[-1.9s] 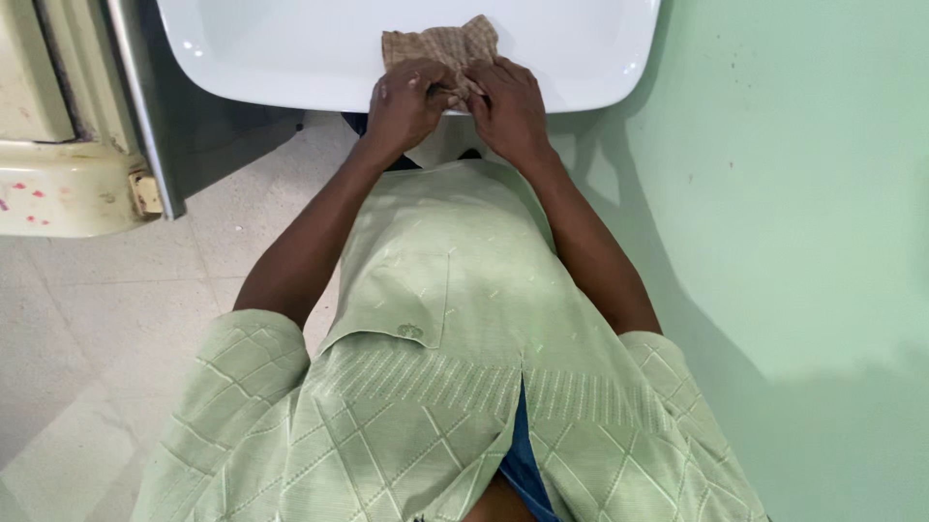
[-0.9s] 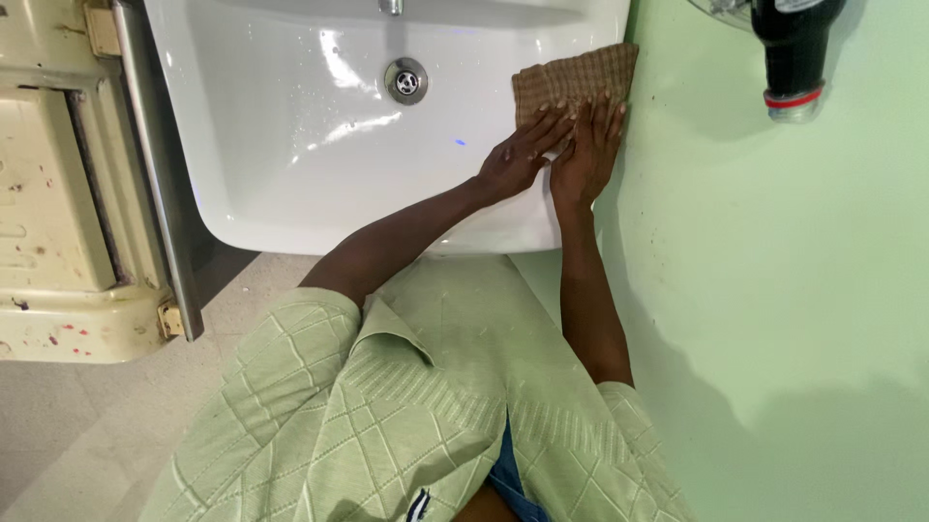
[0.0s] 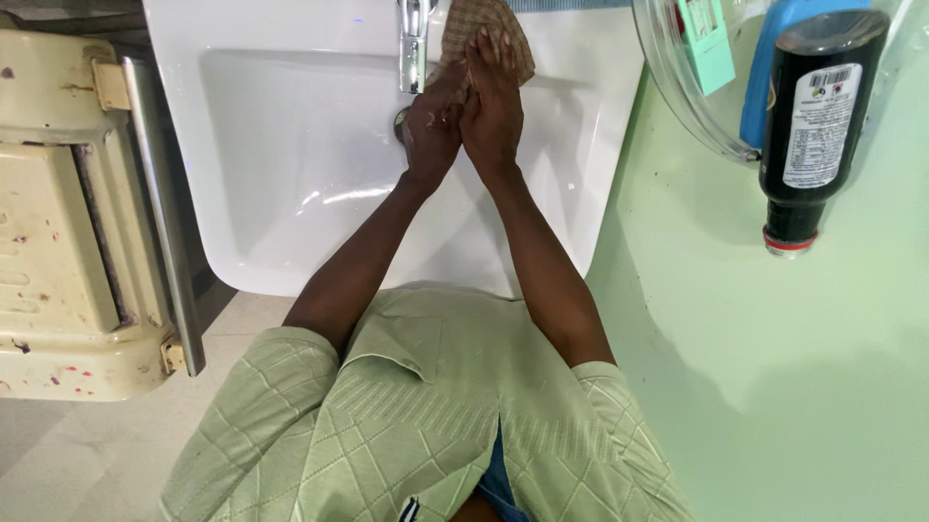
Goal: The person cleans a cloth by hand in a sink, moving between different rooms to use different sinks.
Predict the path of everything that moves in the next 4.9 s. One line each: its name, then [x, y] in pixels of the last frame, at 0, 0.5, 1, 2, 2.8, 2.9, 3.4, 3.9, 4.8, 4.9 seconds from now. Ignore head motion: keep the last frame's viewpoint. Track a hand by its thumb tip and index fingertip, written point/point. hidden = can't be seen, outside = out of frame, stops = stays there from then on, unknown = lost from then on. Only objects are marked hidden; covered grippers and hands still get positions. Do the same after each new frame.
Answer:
brown checked cloth: [486, 32] [427, 238] [329, 427] [197, 425] outside outside outside outside outside outside
left hand: [462, 97]/[466, 66] [417, 259]/[423, 221] [328, 438]/[311, 419] [213, 504]/[217, 498] outside/[12, 507] outside outside outside outside outside
right hand: [483, 85]/[472, 50] [451, 231]/[443, 207] [350, 418]/[323, 402] [187, 442]/[207, 418] outside outside outside outside outside outside

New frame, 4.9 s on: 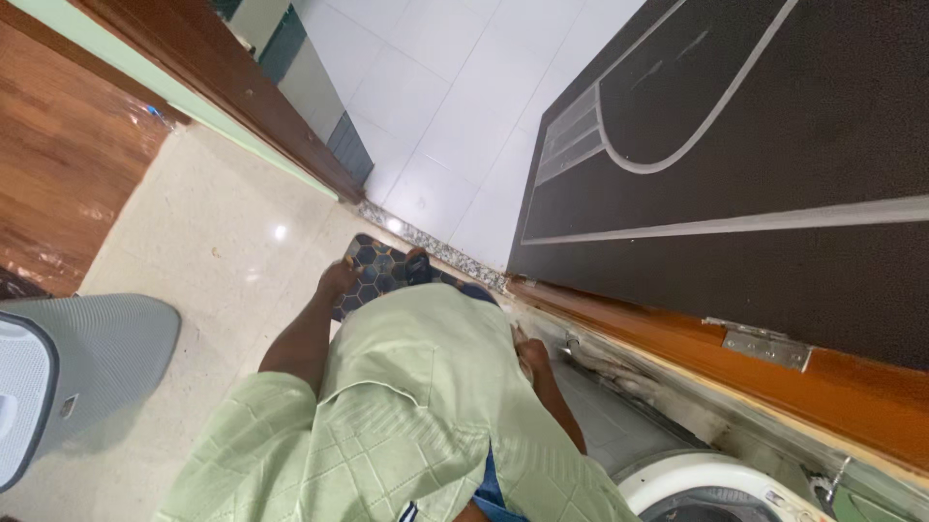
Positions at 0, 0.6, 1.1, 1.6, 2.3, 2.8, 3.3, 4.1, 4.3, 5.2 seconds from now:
brown checked cloth: [518, 338] [528, 185] [536, 59] outside outside outside outside outside outside outside
left hand: [374, 270]/[367, 270] [431, 134]/[414, 138] [434, 60]/[421, 61] outside outside outside outside outside outside outside
right hand: [511, 335]/[513, 344] [543, 201]/[546, 215] [529, 48]/[533, 64] outside outside outside outside outside outside outside

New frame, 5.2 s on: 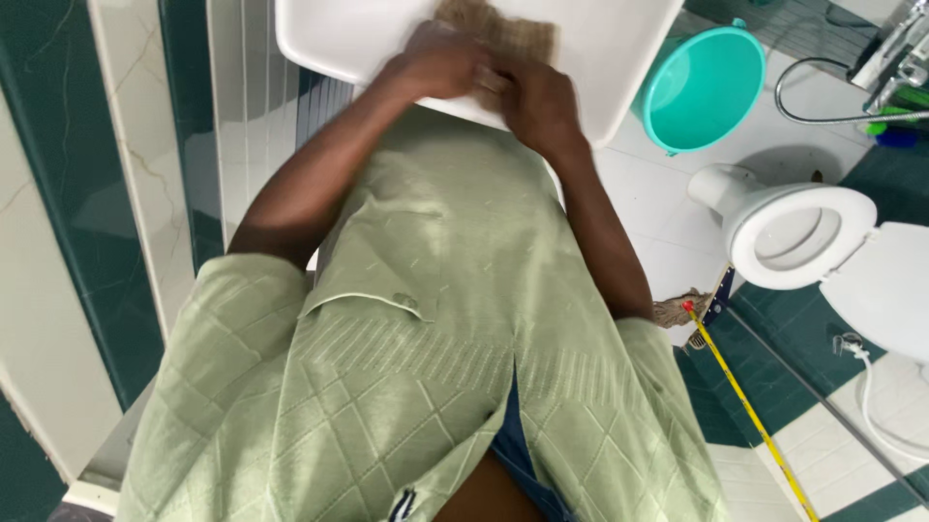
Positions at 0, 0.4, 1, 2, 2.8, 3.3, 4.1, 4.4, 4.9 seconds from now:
brown checked cloth: [498, 39] [368, 35] [561, 93] [349, 75] [584, 91] [500, 87] outside outside outside
left hand: [474, 75]/[486, 67] [370, 71]/[375, 65] [529, 124]/[542, 116] [312, 57]/[320, 56] [563, 130]/[573, 122] [479, 119]/[488, 109] outside outside outside
right hand: [499, 82]/[489, 58] [400, 88]/[390, 50] [550, 147]/[555, 125] [346, 80]/[348, 50] [585, 151]/[580, 137] [506, 133]/[510, 114] outside outside outside

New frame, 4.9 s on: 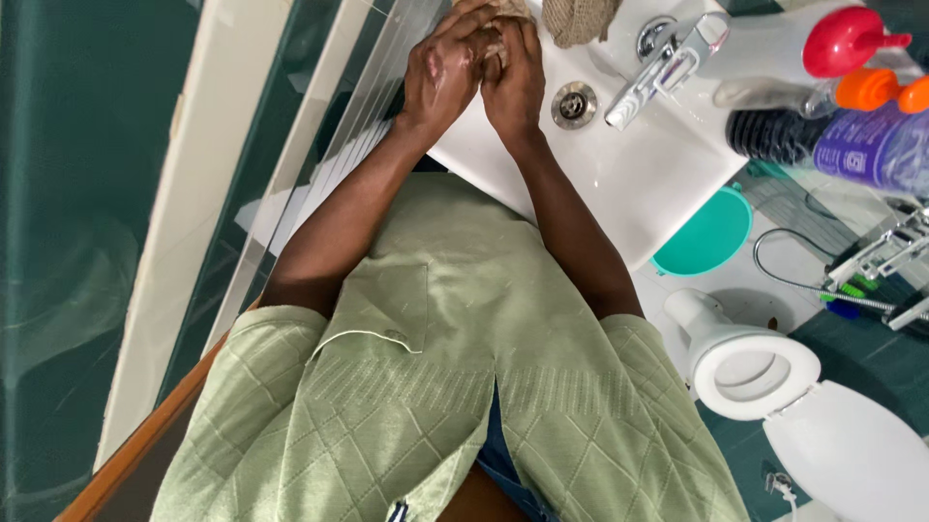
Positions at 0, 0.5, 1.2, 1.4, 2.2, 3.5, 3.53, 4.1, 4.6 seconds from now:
brown checked cloth: [501, 20] [537, 120] [694, 179] [675, 163] [697, 169] [601, 229] [594, 224] [487, 142] [615, 177]
left hand: [481, 49]/[493, 34] [514, 148]/[514, 147] [659, 201]/[675, 190] [680, 180]/[694, 166] [665, 203]/[693, 182] [573, 243]/[587, 235] [565, 238]/[579, 231] [474, 170]/[490, 157] [595, 208]/[596, 199]
right hand: [495, 59]/[497, 25] [540, 162]/[539, 146] [677, 220]/[686, 207] [695, 189]/[703, 173] [687, 209]/[700, 192] [588, 261]/[596, 248] [584, 257]/[592, 244] [498, 185]/[496, 166] [620, 224]/[617, 211]

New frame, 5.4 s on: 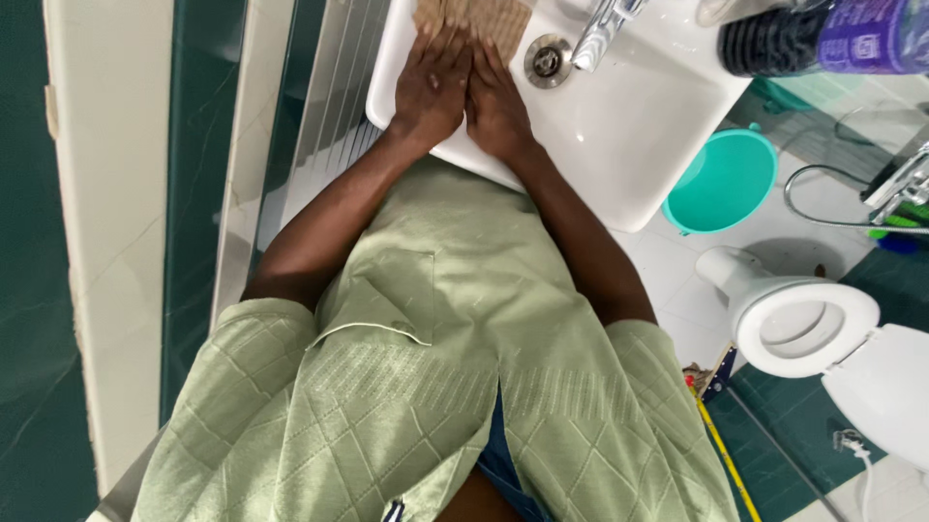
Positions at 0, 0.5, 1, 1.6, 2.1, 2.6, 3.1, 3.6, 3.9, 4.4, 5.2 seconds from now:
brown checked cloth: [472, 20] [593, 62] [579, 59] [482, 24] [591, 140] [435, 85] [504, 142] [470, 124] [410, 118] [460, 135] [442, 128]
left hand: [461, 85]/[467, 45] [574, 106]/[591, 82] [560, 103]/[576, 79] [474, 74]/[485, 38] [557, 172]/[567, 161] [433, 130]/[429, 119] [495, 158]/[492, 151] [461, 164]/[475, 152] [410, 143]/[415, 140] [458, 171]/[469, 159] [443, 166]/[449, 160]
right hand: [473, 98]/[463, 61] [599, 127]/[603, 85] [574, 110]/[581, 82] [484, 90]/[476, 76] [575, 178]/[580, 169] [443, 141]/[447, 124] [508, 189]/[517, 164] [482, 189]/[489, 157] [421, 161]/[424, 133] [472, 192]/[481, 164] [466, 175]/[465, 159]

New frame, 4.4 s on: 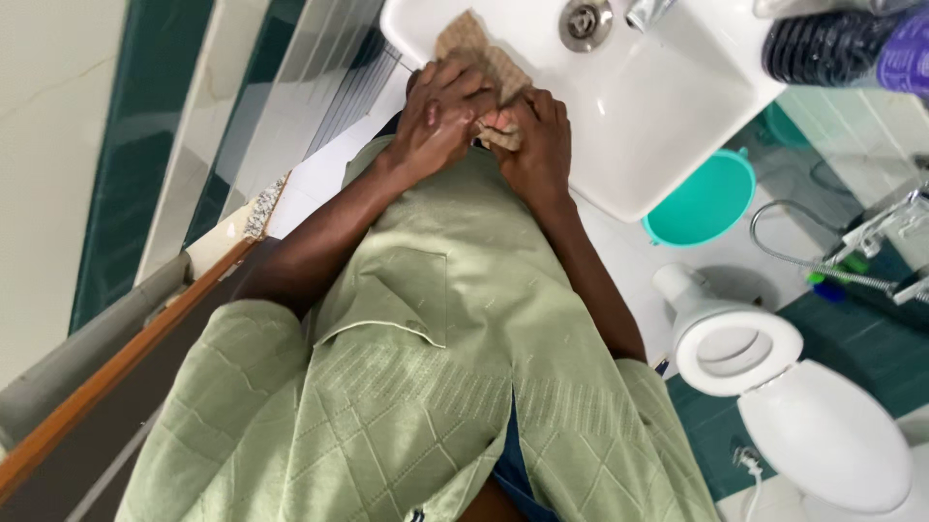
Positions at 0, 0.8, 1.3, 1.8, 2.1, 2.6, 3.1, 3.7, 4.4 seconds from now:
brown checked cloth: [485, 73] [468, 59] [562, 141] [665, 178] [732, 124] [649, 178] [492, 77] outside outside
left hand: [474, 113]/[490, 101] [459, 103]/[468, 97] [534, 165]/[548, 162] [647, 219]/[652, 204] [732, 150]/[732, 129] [630, 215]/[626, 192] [492, 127]/[490, 120] [438, 1]/outside [457, 29]/[461, 3]
right hand: [482, 142]/[500, 111] [479, 122]/[484, 102] [557, 198]/[560, 185] [669, 217]/[661, 213] [745, 151]/[746, 138] [654, 216]/[650, 204] [509, 141]/[510, 117] [472, 26]/outside [463, 41]/[466, 4]

